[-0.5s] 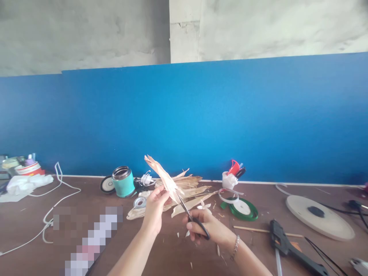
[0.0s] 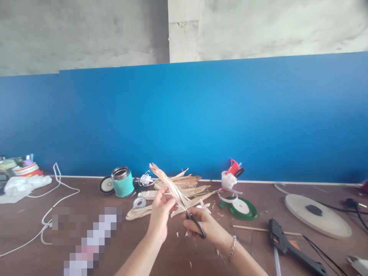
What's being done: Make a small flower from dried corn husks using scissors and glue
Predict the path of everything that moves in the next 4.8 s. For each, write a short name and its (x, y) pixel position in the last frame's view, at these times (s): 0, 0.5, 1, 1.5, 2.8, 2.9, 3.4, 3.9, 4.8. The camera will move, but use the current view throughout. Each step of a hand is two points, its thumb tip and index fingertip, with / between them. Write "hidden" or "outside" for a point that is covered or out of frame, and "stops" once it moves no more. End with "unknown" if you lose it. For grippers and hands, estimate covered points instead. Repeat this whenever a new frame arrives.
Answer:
fringed dried corn husk: (171, 186) (175, 187) (173, 184) (173, 184) (170, 191) (169, 191) (165, 182) (163, 181) (170, 185)
black-handled scissors: (190, 215) (191, 217) (191, 217) (191, 216) (200, 206) (199, 207) (196, 206) (193, 222) (193, 220)
left hand: (177, 198)/(171, 189) (181, 202)/(177, 198) (181, 201)/(176, 199) (182, 202)/(175, 200) (181, 198)/(181, 199) (179, 198)/(179, 198) (171, 192)/(169, 195) (167, 190)/(167, 194) (173, 193)/(171, 197)
right hand: (183, 223)/(182, 221) (181, 222)/(183, 219) (182, 223)/(183, 219) (183, 221)/(184, 219) (187, 210)/(194, 203) (187, 211)/(193, 204) (188, 213)/(191, 210) (188, 231)/(189, 231) (190, 231)/(191, 233)

